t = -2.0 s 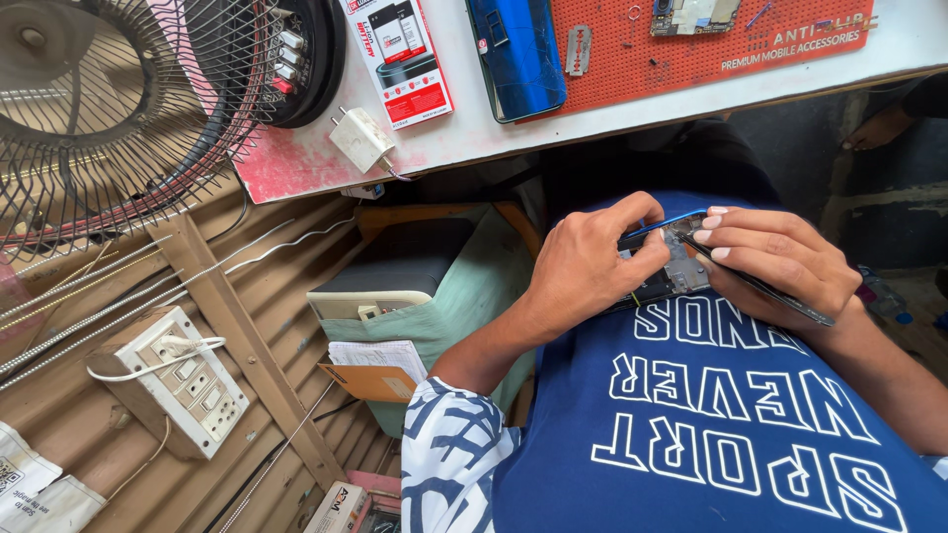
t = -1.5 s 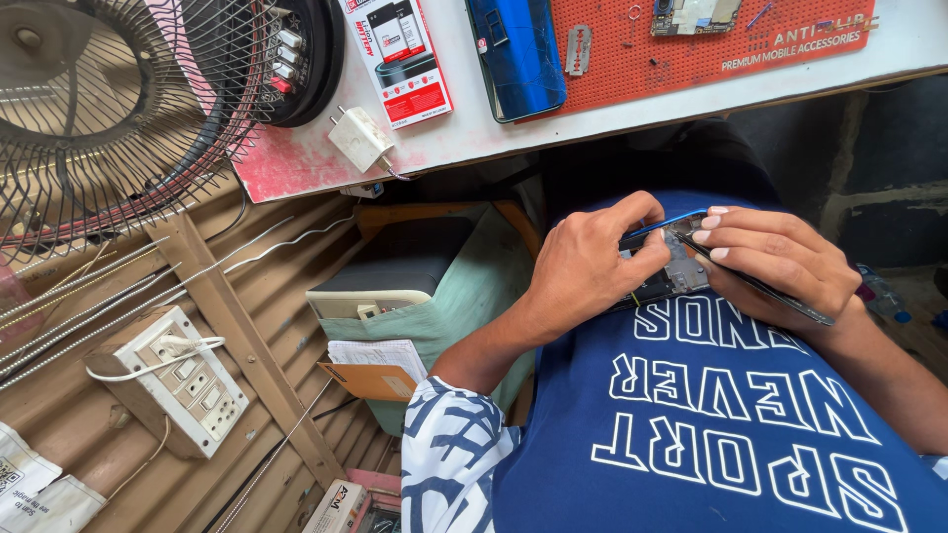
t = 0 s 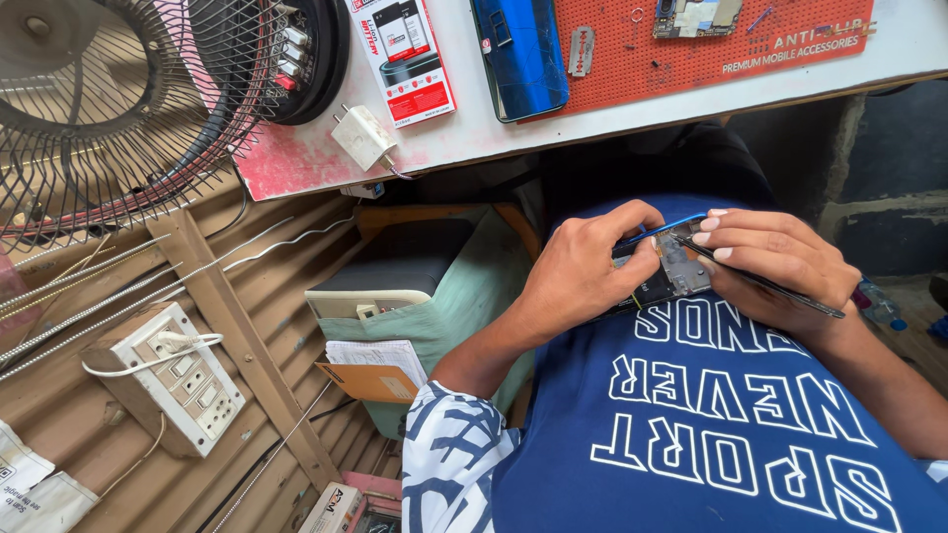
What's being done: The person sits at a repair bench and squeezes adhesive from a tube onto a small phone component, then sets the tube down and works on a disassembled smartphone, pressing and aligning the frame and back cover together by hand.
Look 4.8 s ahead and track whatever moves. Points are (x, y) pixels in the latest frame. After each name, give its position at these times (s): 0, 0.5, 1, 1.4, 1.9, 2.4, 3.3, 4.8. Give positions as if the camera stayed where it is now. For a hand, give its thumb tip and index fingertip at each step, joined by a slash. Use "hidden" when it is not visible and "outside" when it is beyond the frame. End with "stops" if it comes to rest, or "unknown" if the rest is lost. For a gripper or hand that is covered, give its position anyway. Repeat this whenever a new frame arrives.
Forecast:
left hand: (658, 243)/(657, 226) (658, 243)/(657, 226) (659, 241)/(658, 224) (657, 243)/(656, 230) (657, 242)/(658, 228) (662, 245)/(657, 229) (665, 248)/(654, 236) (681, 247)/(667, 227)
right hand: (698, 268)/(718, 248) (701, 264)/(720, 249) (692, 272)/(714, 253) (693, 270)/(714, 253) (692, 271)/(714, 250) (693, 269)/(711, 251) (698, 269)/(719, 254) (724, 292)/(715, 250)

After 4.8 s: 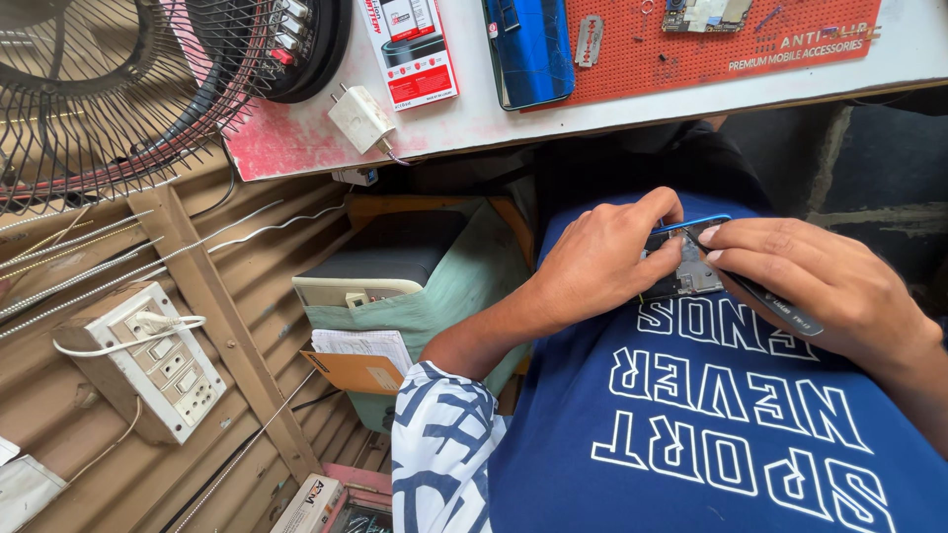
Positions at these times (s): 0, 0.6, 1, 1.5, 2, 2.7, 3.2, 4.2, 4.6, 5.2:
disassembled smartphone with blue frame: (668, 269) (671, 274) (665, 274) (659, 275) (648, 272) (650, 277) stops
black tweezers: (755, 289) (757, 291) (762, 286) (750, 291) (766, 261) (765, 266) (755, 277) (764, 274) (764, 270) (780, 282)
left hand: (681, 244)/(667, 222) (684, 246)/(674, 228) (681, 253)/(678, 228) (671, 263)/(680, 228) (673, 253)/(701, 206) (664, 253)/(707, 199) (669, 254)/(706, 208) (672, 257)/(708, 214) (681, 272)/(713, 229) (664, 267)/(711, 221)
right hand: (722, 290)/(716, 247) (739, 291)/(719, 252) (743, 291)/(722, 251) (719, 297)/(708, 258) (704, 250)/(727, 232) (698, 253)/(724, 235) (693, 261)/(717, 244) (697, 261)/(718, 240) (700, 260)/(715, 243) (712, 276)/(732, 254)

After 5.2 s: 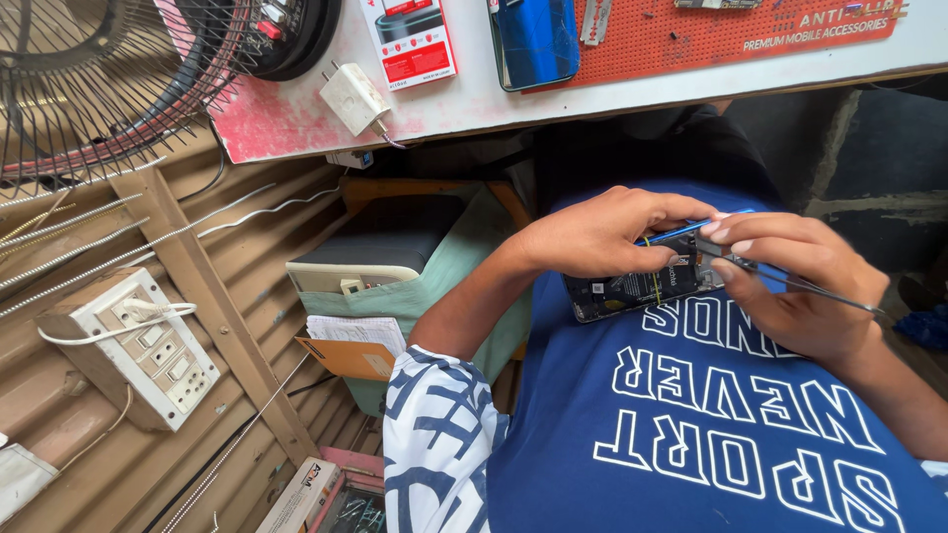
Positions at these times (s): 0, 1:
left hand: (666, 258)/(717, 212) (671, 261)/(720, 173)

